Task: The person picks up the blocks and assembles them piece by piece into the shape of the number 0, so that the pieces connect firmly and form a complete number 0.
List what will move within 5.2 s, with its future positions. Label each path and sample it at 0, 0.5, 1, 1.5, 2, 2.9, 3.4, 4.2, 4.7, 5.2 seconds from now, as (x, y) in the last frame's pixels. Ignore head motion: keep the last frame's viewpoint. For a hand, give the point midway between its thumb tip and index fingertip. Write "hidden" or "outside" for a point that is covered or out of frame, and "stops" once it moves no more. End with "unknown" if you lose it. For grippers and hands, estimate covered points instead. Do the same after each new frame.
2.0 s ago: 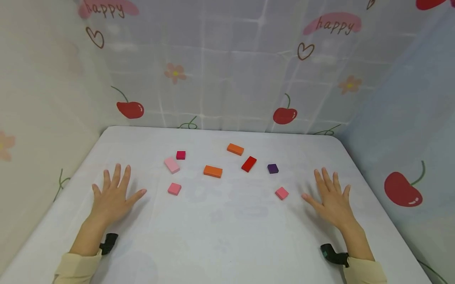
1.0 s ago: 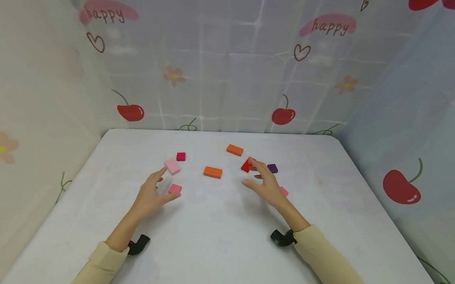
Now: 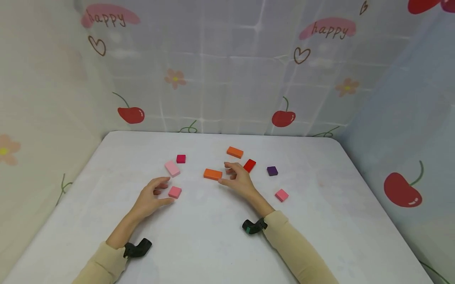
orange rectangular block: (213, 174) (213, 174) (212, 174) (212, 174) (214, 174) (217, 188) (223, 207) (223, 218) stops
pink square block: (175, 192) (175, 192) (175, 192) (176, 193) (176, 192) (175, 192) (175, 192) (175, 192) (177, 193) (196, 203)
left hand: (174, 189) (174, 190) (174, 191) (175, 193) (175, 192) (175, 193) (175, 193) (174, 193) (177, 195) (196, 205)
right hand: (224, 172) (221, 175) (220, 175) (221, 176) (221, 176) (225, 188) (231, 208) (231, 220) stops

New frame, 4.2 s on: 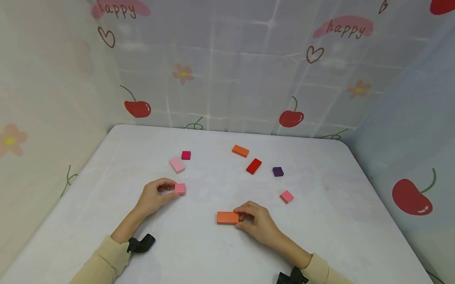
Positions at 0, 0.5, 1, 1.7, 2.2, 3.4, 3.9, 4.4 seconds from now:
pink square block: (180, 189) (182, 190) (201, 201) (209, 209) stops
left hand: (179, 190) (182, 192) (201, 203) (209, 213) stops
right hand: (236, 219) (236, 220) (236, 220) (236, 220) (236, 220) (240, 215) (282, 190) (290, 194)

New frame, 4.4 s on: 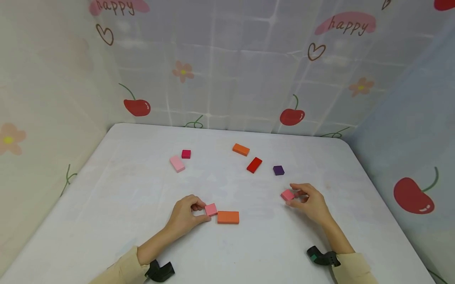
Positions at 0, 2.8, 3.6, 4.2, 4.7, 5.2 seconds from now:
pink square block: (287, 195) (248, 209) (245, 210) stops
right hand: (291, 193) (250, 210) (246, 212) (253, 191) (258, 164) (259, 164)

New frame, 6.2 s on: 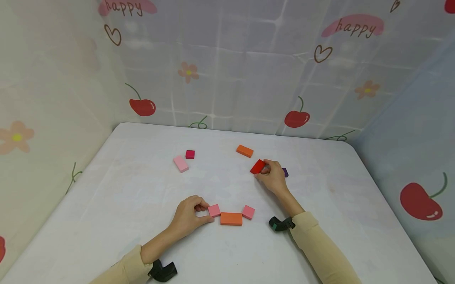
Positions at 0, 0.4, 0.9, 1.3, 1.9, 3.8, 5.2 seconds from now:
red rectangular block: (258, 166) (257, 170) (254, 180) (251, 189) (249, 195) stops
right hand: (262, 167) (261, 171) (258, 181) (255, 189) (253, 195) (255, 195) (252, 202)

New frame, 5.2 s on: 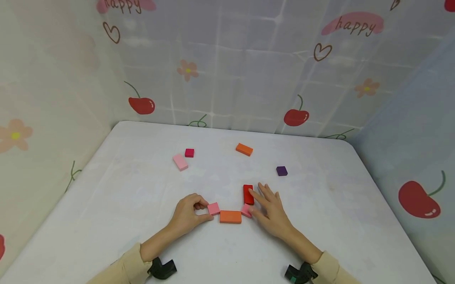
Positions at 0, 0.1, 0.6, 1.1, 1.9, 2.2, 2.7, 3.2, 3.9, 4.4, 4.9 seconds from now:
light pink rectangular block: (181, 163) (181, 163) (181, 163) (181, 163) (181, 163) (181, 163) (181, 163) (180, 162) (192, 164) (210, 181) (212, 191)

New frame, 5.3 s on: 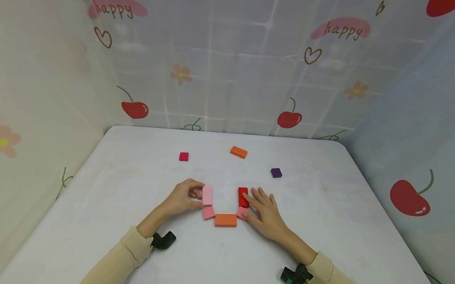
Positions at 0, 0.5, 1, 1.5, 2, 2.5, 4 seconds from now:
left hand: (207, 196) (207, 196) (207, 196) (207, 196) (207, 195) (207, 196) (182, 153)

